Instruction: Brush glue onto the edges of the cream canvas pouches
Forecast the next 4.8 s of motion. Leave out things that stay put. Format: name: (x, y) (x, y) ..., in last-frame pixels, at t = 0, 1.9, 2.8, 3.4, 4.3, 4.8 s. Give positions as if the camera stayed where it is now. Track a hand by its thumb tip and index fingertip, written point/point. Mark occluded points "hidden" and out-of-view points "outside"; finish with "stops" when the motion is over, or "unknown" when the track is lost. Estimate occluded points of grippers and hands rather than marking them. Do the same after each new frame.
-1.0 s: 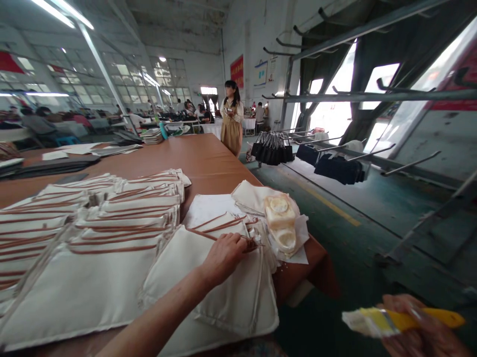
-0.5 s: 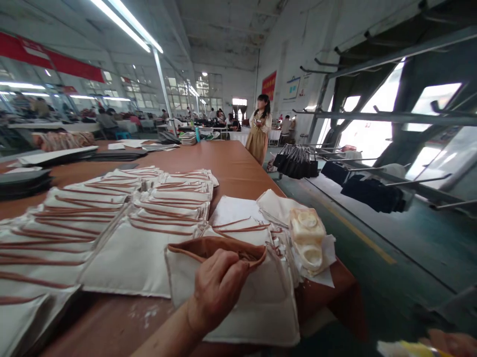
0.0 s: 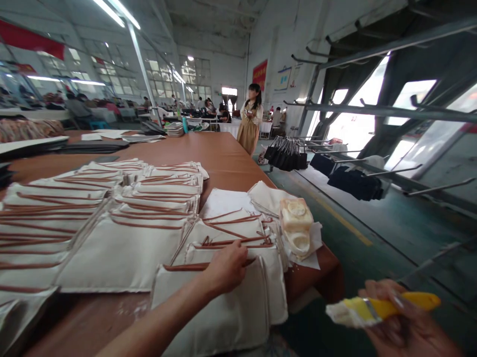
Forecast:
yellow-handled glue brush: (382, 308) (320, 261) (319, 280) (335, 282) (304, 231) (314, 239)
cream canvas pouch with brown trim: (211, 307) (202, 291) (201, 321) (210, 315) hidden hidden
left hand: (238, 269)/(243, 268) (258, 288)/(252, 287) (260, 319)/(262, 318) (254, 306)/(249, 288) unknown
right hand: (386, 292)/(395, 312) (311, 253)/(307, 256) (307, 275)/(311, 288) (326, 271)/(329, 281) (297, 229)/(302, 234) (309, 240)/(306, 242)

